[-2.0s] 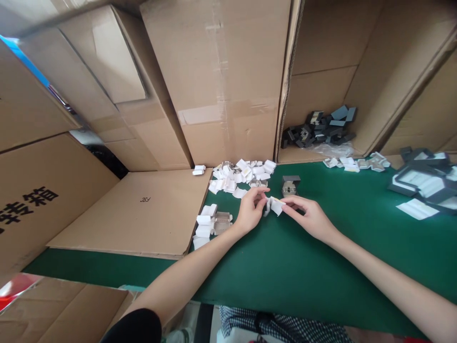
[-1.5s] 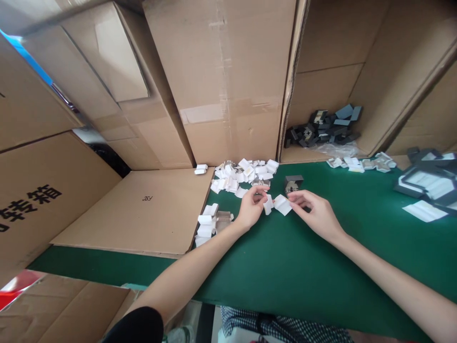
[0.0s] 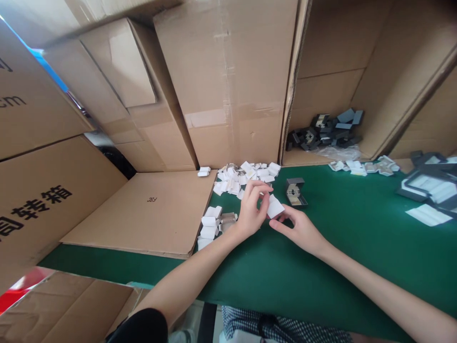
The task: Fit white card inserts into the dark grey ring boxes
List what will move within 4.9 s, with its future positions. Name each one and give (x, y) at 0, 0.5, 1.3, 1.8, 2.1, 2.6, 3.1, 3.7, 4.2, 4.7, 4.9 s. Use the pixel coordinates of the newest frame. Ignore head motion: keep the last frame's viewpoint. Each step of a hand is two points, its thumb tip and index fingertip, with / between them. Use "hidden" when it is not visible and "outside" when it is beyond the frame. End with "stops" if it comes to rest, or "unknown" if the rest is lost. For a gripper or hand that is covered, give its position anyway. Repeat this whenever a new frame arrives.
dark grey ring box: (296, 191) (296, 191) (287, 199) (286, 200) (285, 200) (286, 201) (289, 203) (287, 204) (286, 203) stops
small white card insert: (275, 207) (308, 188) (288, 214) (287, 207) (286, 207) (284, 205) (286, 205) (286, 207) (285, 205) stops
left hand: (269, 196)/(274, 193) (280, 211)/(290, 210) (280, 215)/(287, 190) (282, 218)/(281, 185) (283, 218)/(280, 185) (286, 218)/(282, 186) (288, 221)/(285, 189) (289, 224)/(285, 190) (289, 224)/(284, 190) (285, 214)/(284, 211) (288, 218)/(283, 213)
right hand: (271, 222)/(270, 218) (304, 193)/(301, 192) (291, 213)/(292, 218) (291, 206)/(288, 210) (292, 207)/(285, 206) (293, 202)/(290, 204) (289, 206)/(289, 206) (286, 207)/(287, 203) (286, 208)/(288, 205) (292, 214)/(287, 214) (291, 214)/(287, 214)

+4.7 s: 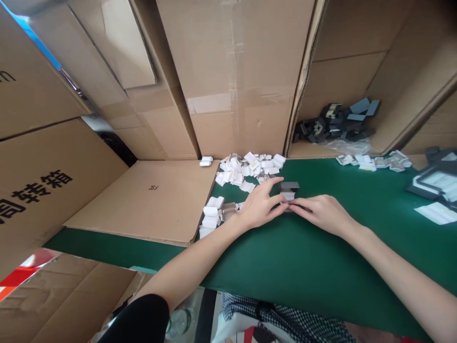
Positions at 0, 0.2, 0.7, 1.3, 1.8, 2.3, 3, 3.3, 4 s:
right hand: (294, 206)/(289, 206) (294, 206)/(289, 206) (295, 202)/(291, 201) (295, 200)/(291, 195) (295, 200)/(291, 193) (294, 199)/(291, 196) (290, 204)/(288, 205) (288, 204)/(283, 198) (289, 201)/(285, 192)

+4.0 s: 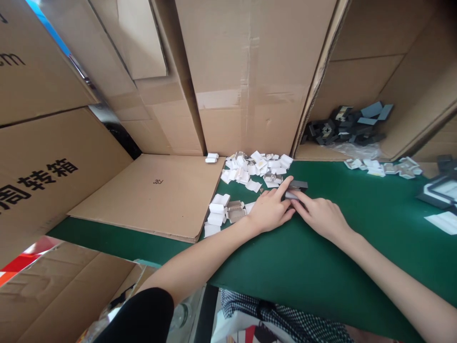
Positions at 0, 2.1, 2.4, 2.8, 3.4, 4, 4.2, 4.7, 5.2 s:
dark grey ring box: (296, 191) (298, 195) (301, 201) (306, 206) stops
small white card insert: (292, 194) (301, 202) stops
large folded white card insert: (236, 211) (237, 211) (245, 185) (311, 176) (303, 194) (296, 193) (295, 194) (290, 193) (287, 188)
left hand: (294, 210)/(288, 206) (293, 214)/(293, 183) (297, 216)/(300, 200) (283, 191)/(285, 191) (305, 214)/(302, 182) (297, 205)/(297, 184) (293, 203)/(294, 188) (296, 203)/(286, 193) (297, 199)/(285, 188)
right hand: (296, 202)/(291, 193) (241, 206)/(234, 202) (244, 181)/(239, 177) (316, 174)/(314, 163) (305, 197)/(307, 189) (305, 194)/(303, 192) (311, 195)/(306, 186) (303, 201)/(297, 196) (290, 208)/(290, 181)

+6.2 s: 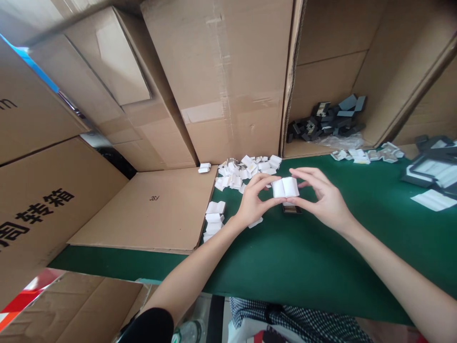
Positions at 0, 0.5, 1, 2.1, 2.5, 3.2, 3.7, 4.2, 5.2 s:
large folded white card insert: (286, 188) (282, 186) (284, 192) (279, 188) (278, 190) (277, 193) (283, 199) (283, 203) (289, 208)
left hand: (287, 202)/(284, 180) (285, 200)/(282, 177) (285, 206)/(284, 183) (283, 201)/(280, 180) (284, 206)/(280, 179) (286, 206)/(282, 185) (290, 211)/(289, 187) (290, 213)/(290, 189) (296, 221)/(296, 198)
right hand: (290, 198)/(290, 172) (290, 198)/(289, 182) (291, 204)/(287, 183) (291, 198)/(287, 190) (289, 200)/(285, 193) (290, 199)/(286, 197) (290, 197)/(281, 189) (288, 202)/(278, 192) (290, 205)/(279, 197)

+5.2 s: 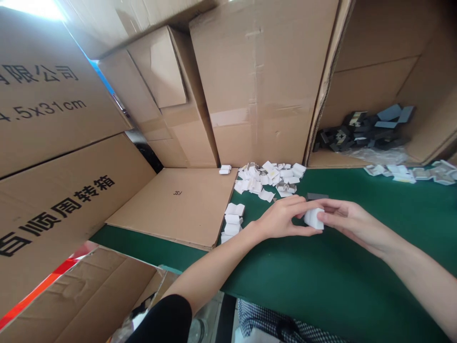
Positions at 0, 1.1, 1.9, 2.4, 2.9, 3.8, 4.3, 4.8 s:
large folded white card insert: (314, 218) (317, 205) (316, 201) (318, 205) (325, 213) (328, 220) (325, 213) (319, 213)
left hand: (323, 233)/(323, 209) (314, 218)/(305, 192) (313, 214)/(305, 206) (312, 214)/(306, 207) (317, 219)/(315, 211) (318, 227)/(318, 222) (313, 225)/(313, 221) (311, 224)/(307, 223)
right hand: (317, 215)/(304, 206) (324, 217)/(327, 211) (328, 208)/(325, 200) (332, 214)/(330, 208) (341, 218)/(339, 216) (329, 227)/(325, 218) (324, 221)/(321, 213) (318, 220)/(312, 213)

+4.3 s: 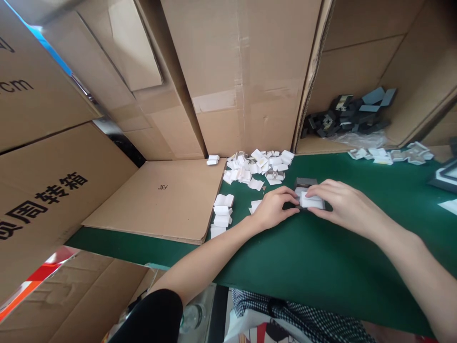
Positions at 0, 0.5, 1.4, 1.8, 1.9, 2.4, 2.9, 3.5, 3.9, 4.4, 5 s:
dark grey ring box: (306, 191) (304, 190) (290, 185) (288, 182) stops
large folded white card insert: (311, 199) (306, 199) (292, 194) (291, 192) stops
left hand: (300, 211)/(300, 208) (298, 211)/(295, 209) (294, 204)/(291, 192) (292, 203)/(289, 190) (292, 203)/(288, 191) (292, 203)/(286, 193) (292, 203)/(286, 194) (292, 202)/(286, 193) (293, 203)/(286, 194) (293, 203)/(285, 194) (292, 195)/(289, 186)
right hand: (311, 207)/(307, 199) (305, 206)/(300, 200) (301, 198)/(296, 197) (302, 195)/(303, 196) (302, 195)/(303, 198) (302, 194)/(300, 197) (299, 194)/(299, 198) (302, 192)/(301, 196) (297, 191)/(295, 192) (297, 187)/(295, 193) (297, 188)/(296, 189)

